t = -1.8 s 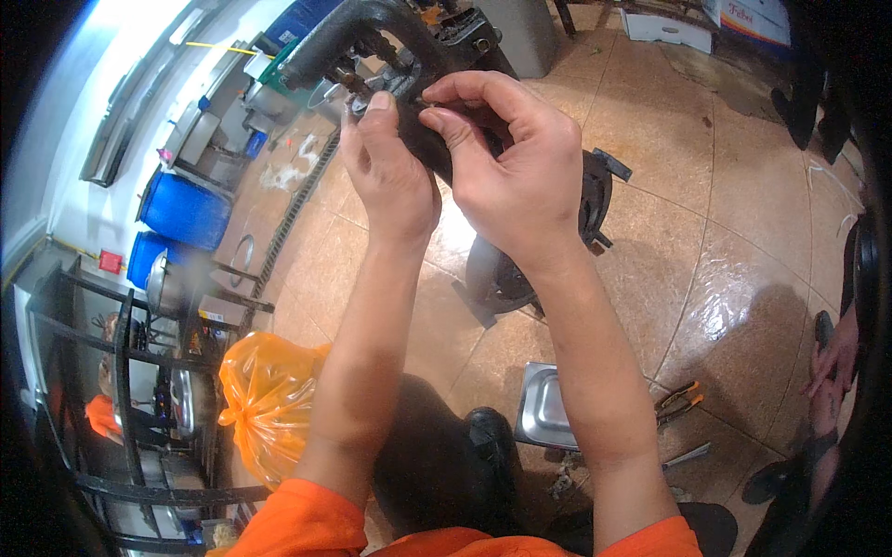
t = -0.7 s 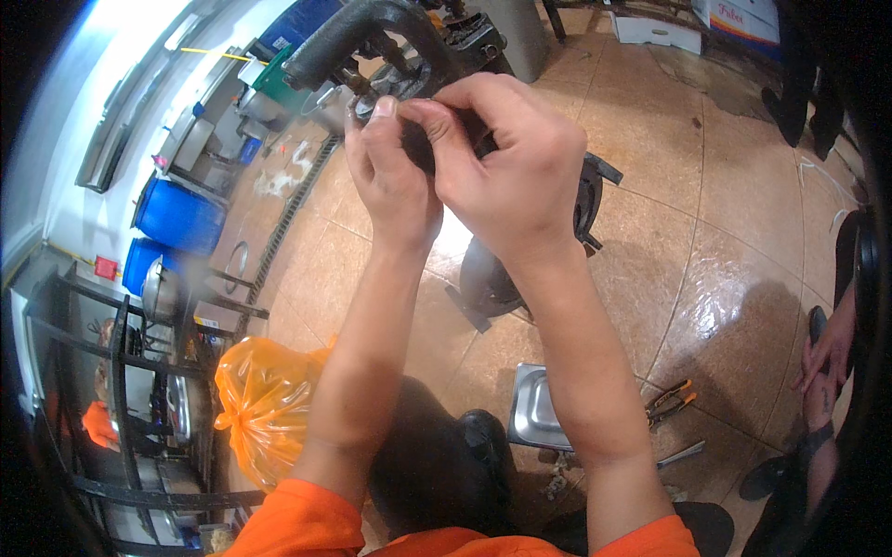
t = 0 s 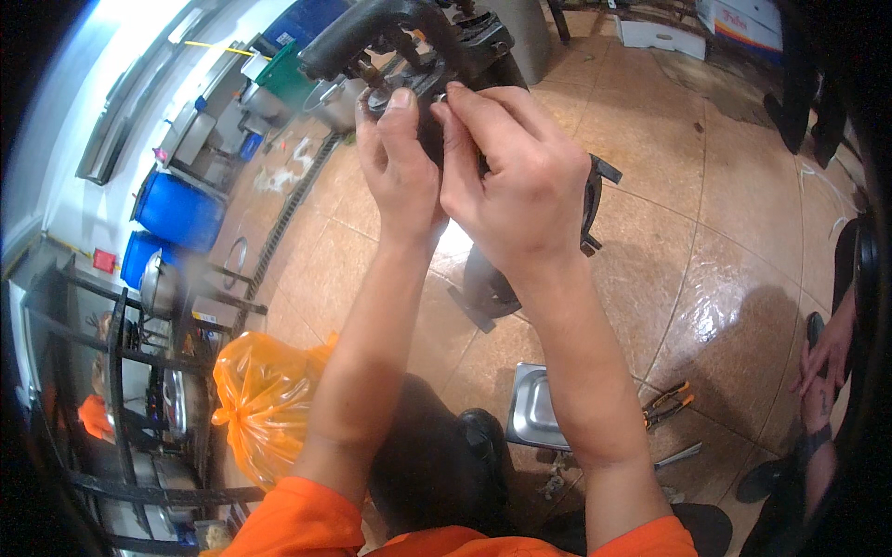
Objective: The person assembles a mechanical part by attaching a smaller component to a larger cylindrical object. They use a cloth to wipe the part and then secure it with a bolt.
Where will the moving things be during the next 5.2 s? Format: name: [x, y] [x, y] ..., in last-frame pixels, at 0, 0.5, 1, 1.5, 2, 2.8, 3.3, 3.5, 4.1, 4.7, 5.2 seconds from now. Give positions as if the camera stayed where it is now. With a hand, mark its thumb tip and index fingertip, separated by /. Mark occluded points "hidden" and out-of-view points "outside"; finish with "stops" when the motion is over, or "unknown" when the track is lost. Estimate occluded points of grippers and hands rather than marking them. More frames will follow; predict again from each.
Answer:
left hand: [398, 96]/[404, 84] [400, 95]/[411, 80] [404, 91]/[410, 76] [391, 92]/[429, 98] [401, 93]/[406, 77] [395, 92]/[406, 80] [388, 92]/[415, 93] [396, 89]/[419, 94] [395, 90]/[419, 90] [388, 91]/[406, 89] [389, 94]/[405, 91]
right hand: [456, 117]/[453, 95] [462, 117]/[451, 88] [459, 113]/[460, 97] [449, 107]/[469, 115] [449, 97]/[468, 111] [459, 115]/[459, 98] [445, 101]/[457, 102] [438, 98]/[458, 112] [444, 94]/[463, 119] [442, 118]/[443, 98] [439, 109]/[448, 102]

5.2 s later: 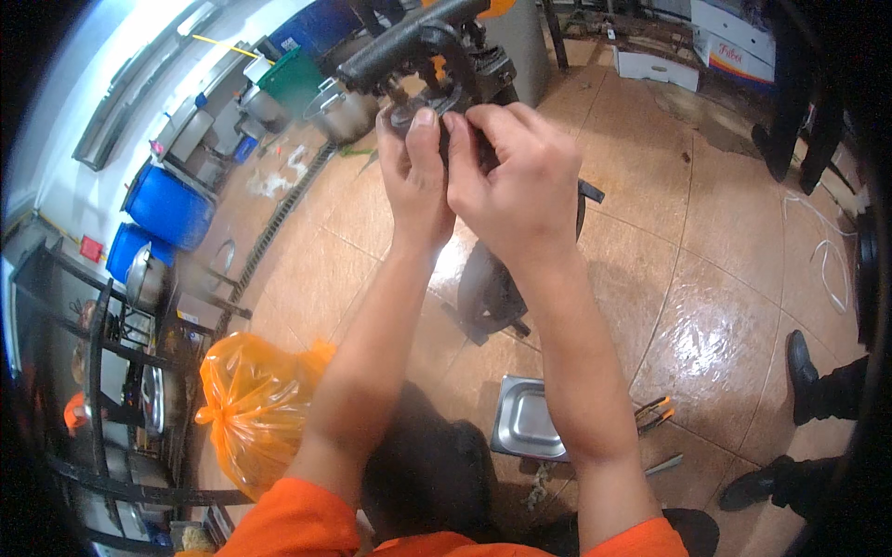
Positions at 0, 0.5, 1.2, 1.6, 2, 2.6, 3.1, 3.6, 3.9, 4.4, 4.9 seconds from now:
black cast-iron gas burner assembly: [454, 178] [457, 179] [475, 179] stops
left hand: [415, 110]/[427, 109] [427, 111]/[428, 101] [435, 106]/[443, 96] [436, 105]/[442, 96] [438, 107]/[439, 94] [435, 107]/[440, 96] [434, 108]/[442, 101] [436, 108]/[443, 96] [437, 109]/[443, 95] [438, 108]/[435, 93] [436, 103]/[443, 92]
right hand: [461, 129]/[470, 123] [458, 115]/[469, 130] [475, 122]/[483, 118] [483, 134]/[483, 109] [494, 138]/[494, 117] [481, 133]/[488, 125] [476, 124]/[488, 124] [473, 114]/[494, 141] [470, 108]/[490, 142] [477, 114]/[485, 115] [487, 129]/[491, 112]

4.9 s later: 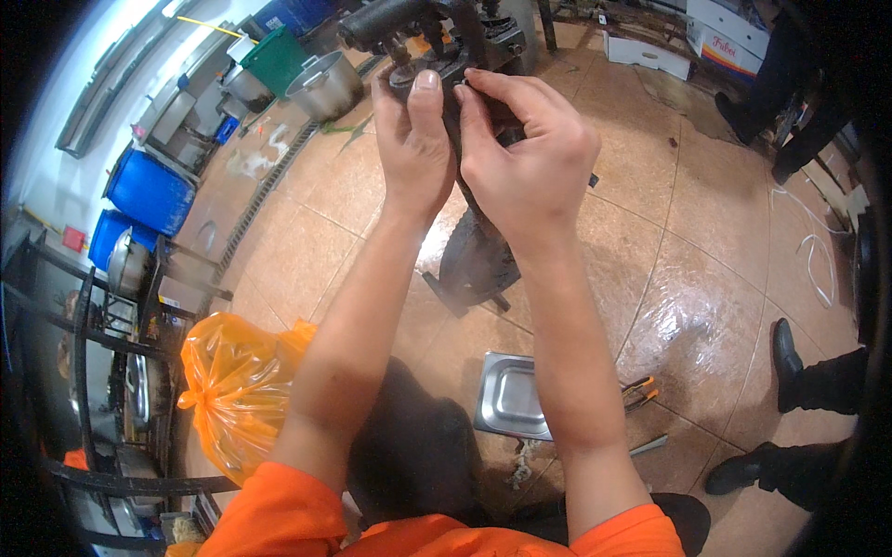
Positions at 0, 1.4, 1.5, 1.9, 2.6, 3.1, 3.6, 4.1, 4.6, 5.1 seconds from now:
small metal bolt: [463, 81] [458, 83] [455, 84] [445, 85] [451, 80] [447, 85] hidden hidden hidden hidden
left hand: [421, 68]/[429, 60] [415, 71]/[425, 61] [414, 71]/[423, 62] [410, 70]/[421, 62] [409, 70]/[415, 57] [411, 72]/[411, 60] [408, 73]/[415, 66] [414, 76]/[423, 67] [419, 82]/[422, 51] [423, 78]/[425, 57]
right hand: [473, 95]/[478, 78] [471, 97]/[467, 73] [473, 99]/[467, 75] [467, 95]/[463, 79] [462, 95]/[465, 79] [453, 96]/[462, 88] [451, 85]/[462, 87] [446, 81]/[462, 107] [453, 68]/[466, 108] [457, 55]/[463, 105]

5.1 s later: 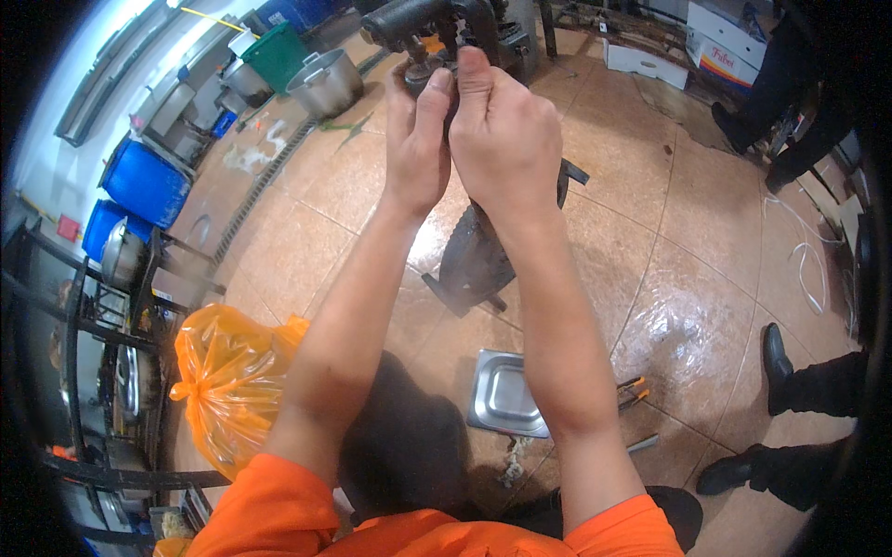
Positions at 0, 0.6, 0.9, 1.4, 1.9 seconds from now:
right hand: [469, 57]/[471, 104] [481, 92]/[482, 77] [478, 81]/[481, 75] [475, 64]/[472, 81] [479, 89]/[477, 71]

